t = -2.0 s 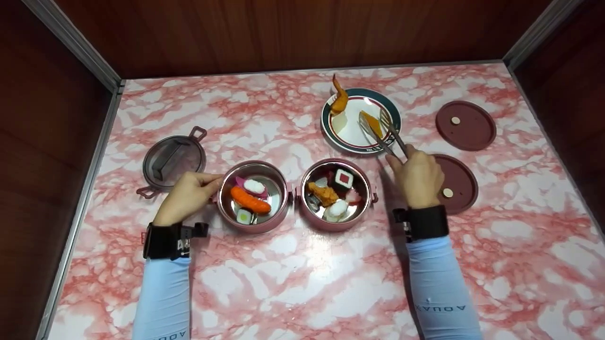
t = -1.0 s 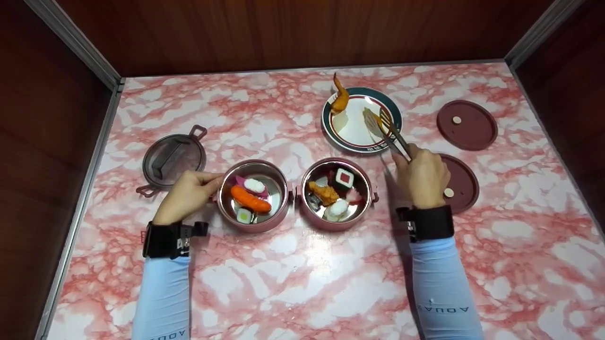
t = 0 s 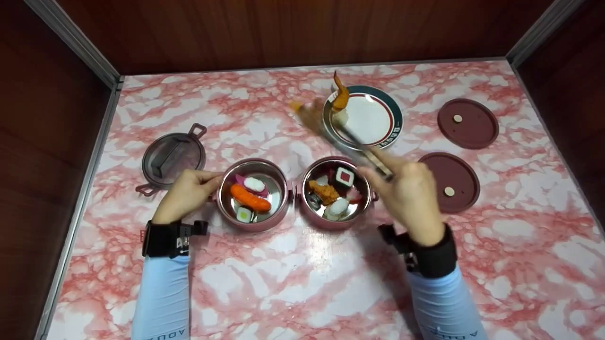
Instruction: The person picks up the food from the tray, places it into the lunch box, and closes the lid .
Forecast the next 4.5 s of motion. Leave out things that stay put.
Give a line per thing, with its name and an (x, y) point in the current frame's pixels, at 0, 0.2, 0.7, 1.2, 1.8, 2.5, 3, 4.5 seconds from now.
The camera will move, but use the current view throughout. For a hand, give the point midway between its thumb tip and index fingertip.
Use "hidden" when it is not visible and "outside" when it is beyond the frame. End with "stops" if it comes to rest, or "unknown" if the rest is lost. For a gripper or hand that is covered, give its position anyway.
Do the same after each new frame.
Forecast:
metal tongs: (350, 144) (310, 167) (275, 195) (282, 195) (288, 199) (317, 169) (375, 112) (372, 121)
yellow food slice: (304, 113) (266, 148) (248, 183) (261, 184) (265, 190) stops
right hand: (367, 155) (331, 177) (302, 199) (310, 202) (315, 208) (339, 178) (385, 127) (384, 134)

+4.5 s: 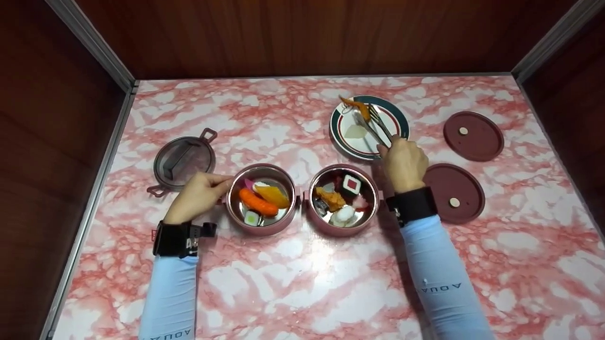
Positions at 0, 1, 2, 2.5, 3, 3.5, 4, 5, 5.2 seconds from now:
metal tongs: (379, 131) (392, 136) (310, 187) (297, 196) (296, 197) (296, 192) (293, 196) (283, 192) (283, 198)
toy chicken wing: (359, 108) (359, 103) (265, 172) (264, 180) (270, 177) (269, 178) (265, 179) (266, 183) (268, 185)
right hand: (391, 144) (402, 151) (332, 196) (319, 199) (319, 203) (314, 198) (307, 196) stops

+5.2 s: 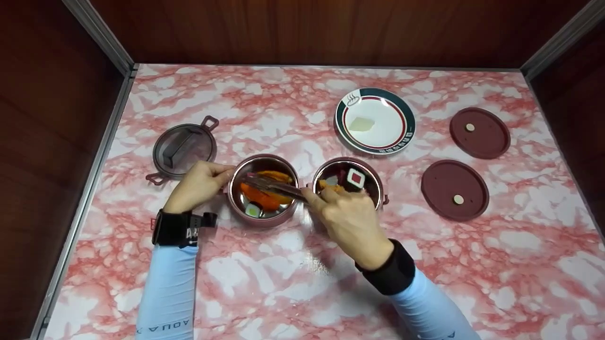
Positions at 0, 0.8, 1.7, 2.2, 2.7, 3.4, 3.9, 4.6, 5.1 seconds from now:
metal tongs: (287, 190) (287, 200) (303, 188) (299, 177) (297, 180) (295, 194) (303, 188) (312, 171) (391, 134)
toy chicken wing: (273, 177) (271, 179) (276, 171) (273, 170) (272, 172) (264, 202) (265, 197) stops
right hand: (310, 190) (314, 199) (326, 190) (316, 176) (320, 186) (317, 197) (320, 194) (334, 181) (404, 143)

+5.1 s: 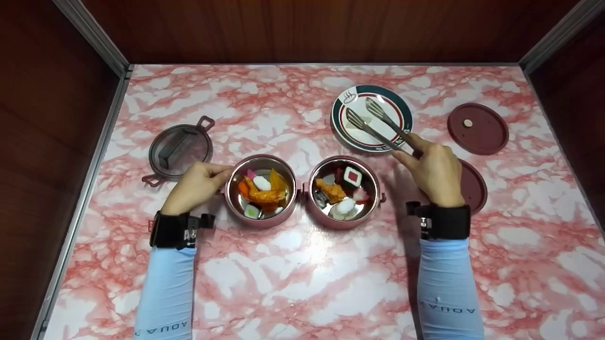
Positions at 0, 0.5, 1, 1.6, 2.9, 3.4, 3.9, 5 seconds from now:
metal tongs: (388, 131) (381, 130) (386, 135) (385, 135) (332, 154) (296, 184) (300, 183) (391, 119)
pale white food slice: (359, 122) (359, 122) (359, 122) (359, 121) (298, 137) (263, 171) stops
right hand: (401, 140) (396, 137) (400, 143) (398, 142) (359, 160) (317, 187) (316, 186) (410, 132)

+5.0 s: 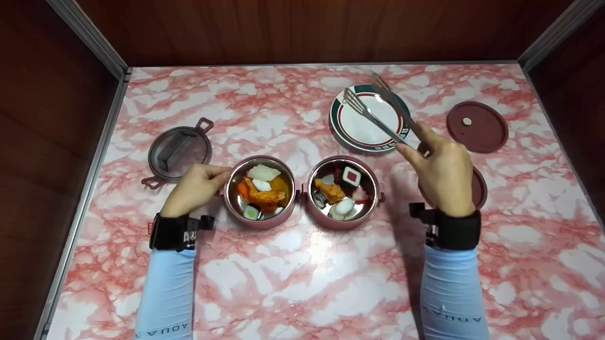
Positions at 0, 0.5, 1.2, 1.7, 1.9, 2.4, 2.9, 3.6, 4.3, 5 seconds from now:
metal tongs: (389, 118) (396, 107) (390, 116) stops
round maroon lid with white valve: (476, 187) (476, 187) (476, 187) (476, 187) (476, 187) (476, 187) (472, 188) (469, 189) (469, 157) (380, 167)
left hand: (239, 171) (239, 172) (240, 171) (239, 171) (239, 171) (239, 172) (239, 169) (239, 169) (239, 170) (233, 160)
right hand: (408, 131) (417, 117) (408, 123) (407, 112) (412, 109) (480, 159) (485, 181) (487, 179) (471, 145) (404, 149)

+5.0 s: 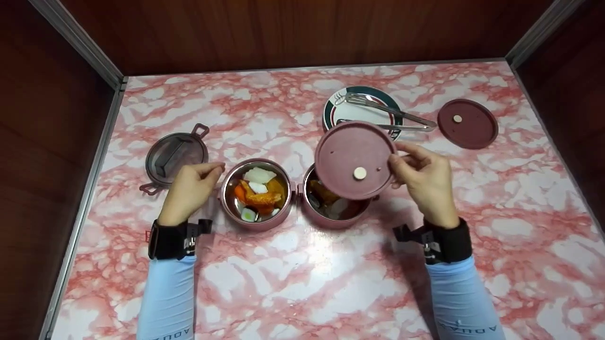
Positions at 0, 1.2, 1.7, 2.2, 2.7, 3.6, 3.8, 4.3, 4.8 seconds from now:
round maroon lid with white valve: (355, 161) (269, 179) (259, 187) (256, 188) stops
left hand: (229, 164) (242, 165) (234, 173) (231, 179) (229, 183) (230, 181) (232, 179) (238, 177) (246, 187)
right hand: (395, 147) (306, 166) (292, 188) (290, 190) (287, 193) (280, 194) (279, 193) (281, 191) (273, 191)

